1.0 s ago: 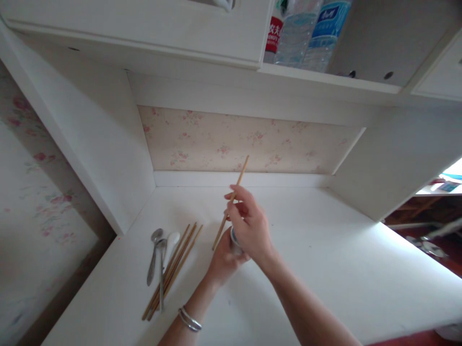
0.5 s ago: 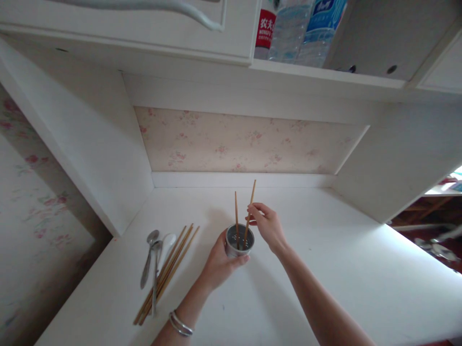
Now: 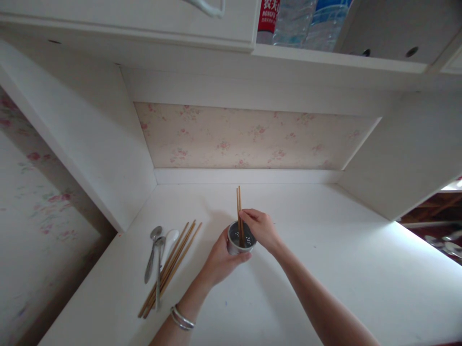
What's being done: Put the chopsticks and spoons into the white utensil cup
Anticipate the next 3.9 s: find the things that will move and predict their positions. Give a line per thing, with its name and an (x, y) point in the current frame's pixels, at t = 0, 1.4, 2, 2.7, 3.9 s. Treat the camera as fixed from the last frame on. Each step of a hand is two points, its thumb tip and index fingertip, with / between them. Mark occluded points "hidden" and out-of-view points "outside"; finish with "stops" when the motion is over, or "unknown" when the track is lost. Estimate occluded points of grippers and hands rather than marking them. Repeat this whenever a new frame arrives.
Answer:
wooden chopstick: hidden hidden hidden (203, 222) (246, 216)
left hand: (250, 254)/(241, 228) (254, 257)/(243, 228) (189, 248)/(189, 248) (204, 221)/(203, 225) (247, 227)/(240, 217)
right hand: (241, 212)/(237, 219) (248, 257)/(242, 223) (246, 254)/(240, 229) stops

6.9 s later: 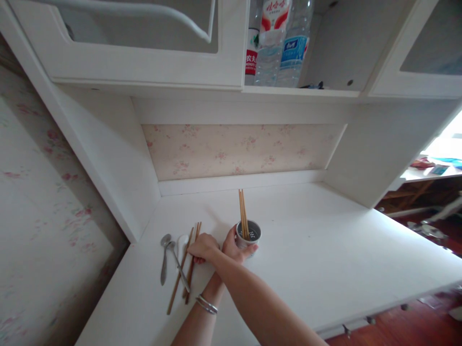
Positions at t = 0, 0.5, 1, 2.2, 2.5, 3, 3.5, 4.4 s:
wooden chopstick: (194, 253) (200, 240) (252, 190) (249, 213) hidden hidden hidden hidden
wooden chopstick: hidden (193, 261) (193, 261) (193, 261) (193, 261) (193, 261) (200, 244) (242, 207)

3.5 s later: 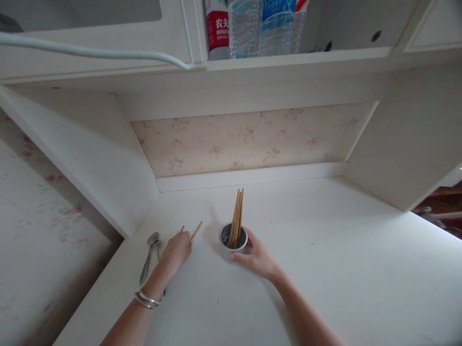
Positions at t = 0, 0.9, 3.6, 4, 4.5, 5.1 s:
white utensil cup: (233, 242) (234, 243) (234, 244) (233, 238) (223, 257) (227, 247)
wooden chopstick: (188, 244) (225, 209) hidden hidden hidden hidden
wooden chopstick: (181, 231) (181, 231) (161, 272) (170, 265) (189, 240) (233, 181)
left hand: (190, 241)/(191, 245) (225, 199)/(226, 199) (236, 260)/(228, 226) (232, 256)/(229, 225) (234, 260)/(235, 236) (235, 258)/(229, 227)
right hand: (231, 258)/(232, 228) (233, 258)/(232, 229) (173, 255)/(172, 255) (192, 246)/(186, 247) (186, 229)/(193, 225) (226, 182)/(231, 174)

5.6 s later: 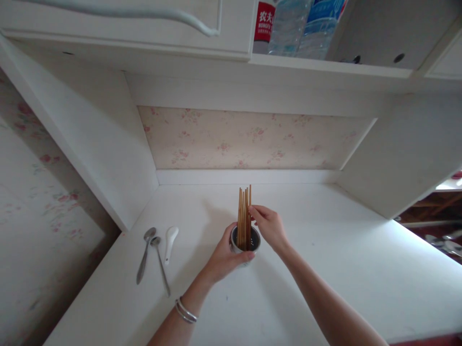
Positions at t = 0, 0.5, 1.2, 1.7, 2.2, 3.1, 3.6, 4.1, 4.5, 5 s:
long thin metal spoon: (162, 264) (162, 264) (162, 264) (160, 267) (194, 219) (236, 223) stops
wide-handled metal spoon: (144, 256) (144, 256) (144, 256) (144, 256) (144, 256) (144, 256) (144, 256) (144, 256) (142, 256) (129, 246)
left hand: (254, 256)/(241, 223) (256, 256)/(241, 220) (171, 239)/(166, 245) (161, 249)/(155, 259) (192, 202)/(188, 215) (242, 229)/(240, 229) (254, 259)/(247, 228) stops
right hand: (250, 207)/(245, 210) (257, 228)/(246, 221) (256, 233)/(246, 225) (258, 233)/(245, 227) (258, 234)/(245, 227) (257, 234)/(246, 227) (260, 232)/(253, 225) (155, 278)/(156, 280) (138, 257)/(144, 245) (130, 267)/(132, 239)

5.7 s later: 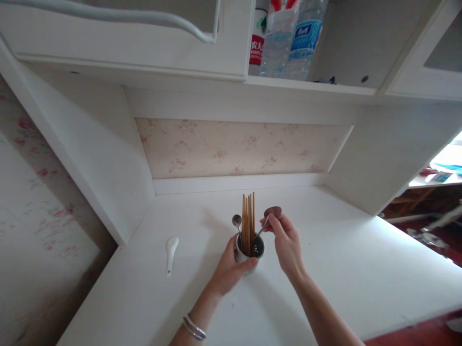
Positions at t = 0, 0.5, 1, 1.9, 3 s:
wide-handled metal spoon: (266, 223) (257, 233) stops
white ceramic spoon: (171, 253) (171, 253) (171, 253) (172, 245) (248, 238)
left hand: (257, 261)/(248, 232) (258, 260)/(250, 233) (242, 251)/(234, 236) (176, 238)/(174, 240) (247, 233)/(246, 230)
right hand: (269, 216)/(264, 218) (258, 236)/(254, 233) (256, 251)/(250, 234) (254, 253)/(249, 236) (256, 251)/(251, 232)

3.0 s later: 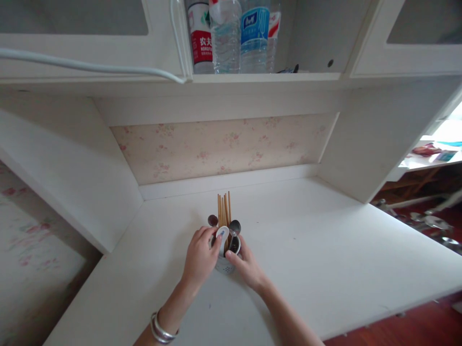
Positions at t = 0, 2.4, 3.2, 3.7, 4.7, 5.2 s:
white utensil cup: (227, 254) hidden (273, 205) stops
white ceramic spoon: (222, 239) (272, 194) stops
left hand: (220, 234)/(221, 231) (212, 241)/(210, 256) stops

